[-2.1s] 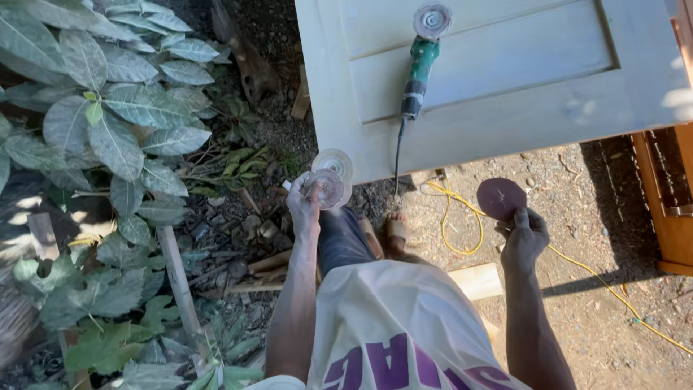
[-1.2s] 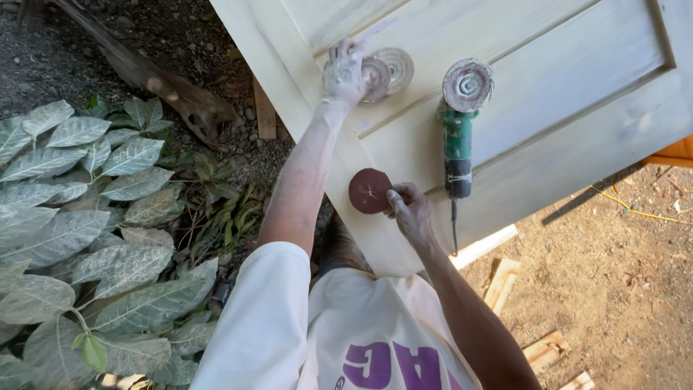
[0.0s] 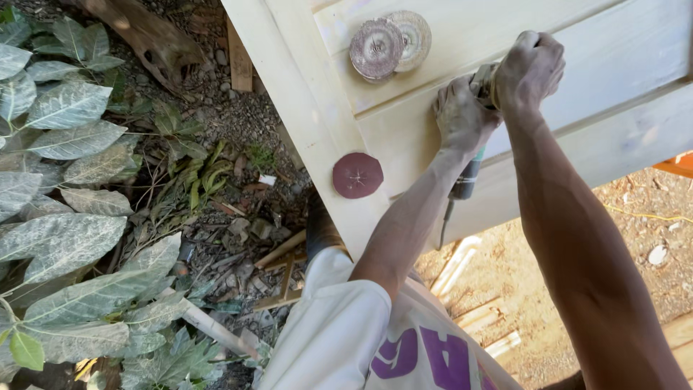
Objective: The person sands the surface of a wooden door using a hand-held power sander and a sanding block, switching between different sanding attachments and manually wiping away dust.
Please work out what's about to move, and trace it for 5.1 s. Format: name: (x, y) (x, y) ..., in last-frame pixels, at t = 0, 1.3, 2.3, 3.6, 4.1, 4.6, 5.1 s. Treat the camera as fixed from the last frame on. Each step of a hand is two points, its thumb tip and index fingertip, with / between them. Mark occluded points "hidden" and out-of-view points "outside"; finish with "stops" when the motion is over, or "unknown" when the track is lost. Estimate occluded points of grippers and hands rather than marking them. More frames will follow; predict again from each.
green angle grinder: (474, 149) (476, 154) (477, 157) (493, 155) (498, 150) (502, 151) (494, 150)
worn sanding disc with ragged edge: (493, 85) (507, 94) (513, 97) (551, 106) (539, 124) (549, 124) (561, 125)
small metal lock nut: hidden (510, 95) (529, 101) hidden hidden hidden hidden
left hand: (512, 114)/(470, 87) (502, 125)/(478, 90) (505, 130)/(477, 87) (501, 116)/(500, 64) (512, 95)/(507, 64) (514, 94)/(513, 68) (507, 94)/(505, 72)
right hand: (536, 46)/(521, 67) (418, 201)/(418, 194) (509, 106)/(521, 104) (545, 105)/(561, 101) (533, 126)/(541, 120) (525, 110)/(539, 99) (519, 102)/(537, 93)

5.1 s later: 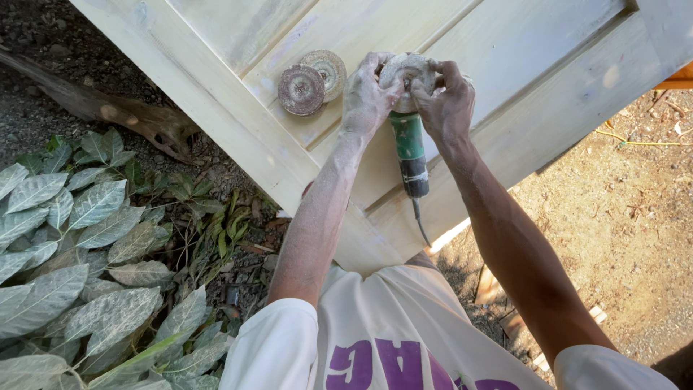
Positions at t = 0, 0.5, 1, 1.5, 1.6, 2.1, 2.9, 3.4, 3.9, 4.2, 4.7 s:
green angle grinder: (408, 135) (419, 123) (419, 123) (419, 123) (419, 123) (405, 141) stops
dark red sandpaper disc: (310, 196) (310, 196) (345, 194) (396, 125) (413, 101) (407, 87) (412, 88) (403, 87) stops
left hand: (402, 79)/(393, 59) (333, 115)/(323, 99) (340, 198)/(339, 177) (389, 127)/(377, 105) (401, 99)/(389, 71) (397, 83)/(385, 53) (407, 81)/(397, 48) (403, 80)/(389, 60) (402, 79)/(390, 58) (400, 83)/(387, 57) (401, 78)/(393, 59)
right hand: (419, 82)/(434, 67) (483, 81)/(497, 57) (368, 207)/(375, 184) (409, 130)/(414, 114) (419, 97)/(428, 78) (417, 86)/(431, 58) (415, 84)/(427, 58) (415, 92)/(431, 57) (412, 88)/(430, 60) (409, 84)/(417, 56) (413, 89)/(431, 65)

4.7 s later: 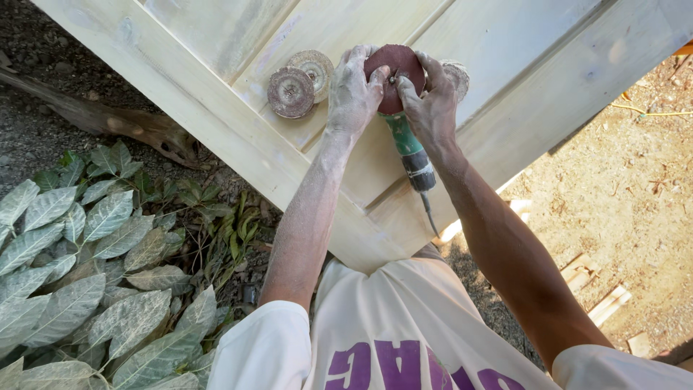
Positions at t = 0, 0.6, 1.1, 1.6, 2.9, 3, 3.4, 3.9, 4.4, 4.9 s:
green angle grinder: (405, 134) (415, 133) (405, 135) hidden (377, 139) (373, 138) (384, 137) (371, 141) (364, 150) (359, 153)
small metal lock nut: hidden hidden hidden hidden (389, 83) (385, 83) (390, 84) (384, 82) (375, 86) (375, 87)
left hand: (387, 69)/(377, 51) (391, 74)/(381, 48) (389, 74)/(374, 56) (387, 71)/(369, 61) (383, 70)/(378, 53) (382, 70)/(379, 53) (389, 68)/(384, 51) (358, 56)/(363, 47) (406, 110)/(382, 84) (407, 109)/(366, 78)
right hand: (401, 79)/(418, 51) (402, 83)/(416, 55) (400, 81)/(413, 52) (400, 88)/(419, 54) (387, 83)/(385, 73) (389, 82)/(386, 70) (388, 84)/(390, 72) (385, 82)/(391, 85) (366, 73)/(392, 94) (375, 84)/(370, 79)

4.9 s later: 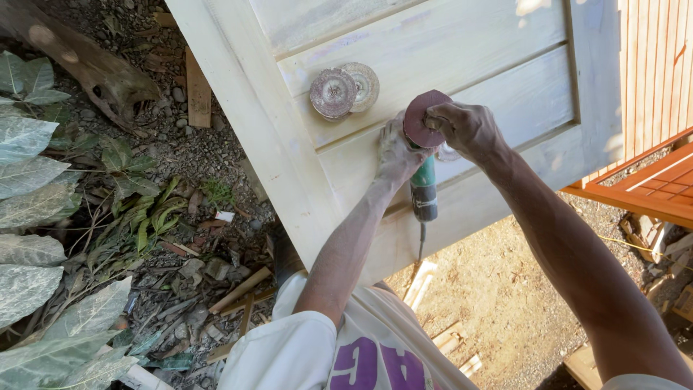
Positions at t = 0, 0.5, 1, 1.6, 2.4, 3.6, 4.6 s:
dark red sandpaper disc: (429, 119) (429, 116) (434, 119) (436, 117) (438, 122) (437, 124) (431, 141)
left hand: (438, 149)/(412, 110) (437, 149)/(404, 106) (440, 149)/(409, 108) (440, 149)/(406, 106) (442, 153)/(410, 111) (441, 151)/(408, 110) (443, 147)/(424, 121)
right hand: (432, 118)/(431, 113) (433, 113)/(444, 131) (440, 117)/(437, 118) (435, 110)/(432, 88) (436, 109)/(443, 95) (435, 116)/(436, 108) (406, 131)/(417, 116)

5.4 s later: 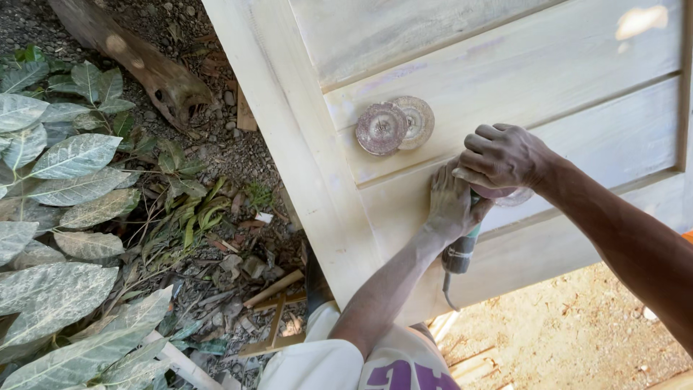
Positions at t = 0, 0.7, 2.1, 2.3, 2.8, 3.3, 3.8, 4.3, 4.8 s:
green angle grinder: (468, 227) (472, 228) (517, 309) (579, 355) outside outside (632, 367) (632, 389) (566, 336)
dark red sandpaper disc: (491, 191) (484, 196) (564, 281) (632, 331) outside outside (691, 361) outside (552, 294)
worn sanding disc with ragged edge: (514, 195) (514, 195) (514, 195) (514, 195) (514, 195) (514, 195) (514, 195) (517, 176) (524, 275)
small metal lock nut: hidden hidden (564, 282) (630, 332) outside outside (689, 360) outside (551, 293)
left hand: (496, 202)/(475, 165) (496, 202)/(467, 164) (531, 331)/(503, 265) (626, 384)/(580, 305) outside outside (566, 376)/(579, 376) (508, 180)/(520, 159) (527, 271)/(510, 268)
right hand: (467, 175)/(475, 167) (462, 153)/(476, 157) (491, 325)/(510, 307) (550, 354)/(574, 341) outside/(647, 365) (625, 351)/(609, 339) (607, 337)/(598, 326) (634, 387)/(632, 366) (553, 337)/(561, 318)

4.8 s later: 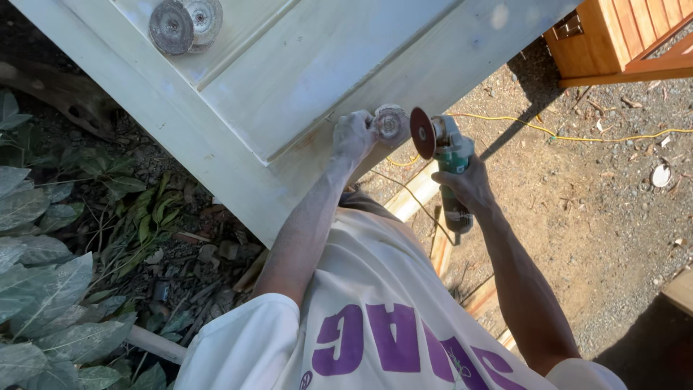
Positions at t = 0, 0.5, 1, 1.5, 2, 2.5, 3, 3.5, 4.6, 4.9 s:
dark red sandpaper disc: (422, 133) (417, 141) (422, 134) (420, 136) (414, 127) (415, 135) (411, 153) (416, 142) (415, 135) (422, 136)
worn sanding disc with ragged edge: (389, 126) (396, 125) (398, 128) (399, 131) (396, 132) (398, 133) stops
left hand: (384, 117)/(374, 124) (389, 123)/(381, 129) (384, 130)/(383, 131) (385, 133)/(385, 130) (386, 131)/(384, 132) (387, 133)/(385, 132) (393, 131)/(387, 135) (390, 135)/(387, 136) (389, 134)/(387, 133) (390, 136)/(389, 131)
right hand: (437, 177)/(446, 159) (434, 185)/(444, 162) (438, 181)/(452, 159) (440, 181)/(453, 157) (434, 174)/(445, 156) (436, 179)/(455, 161) (441, 190)/(465, 166) (442, 184)/(467, 163) (436, 182)/(457, 164) (442, 183)/(469, 162)

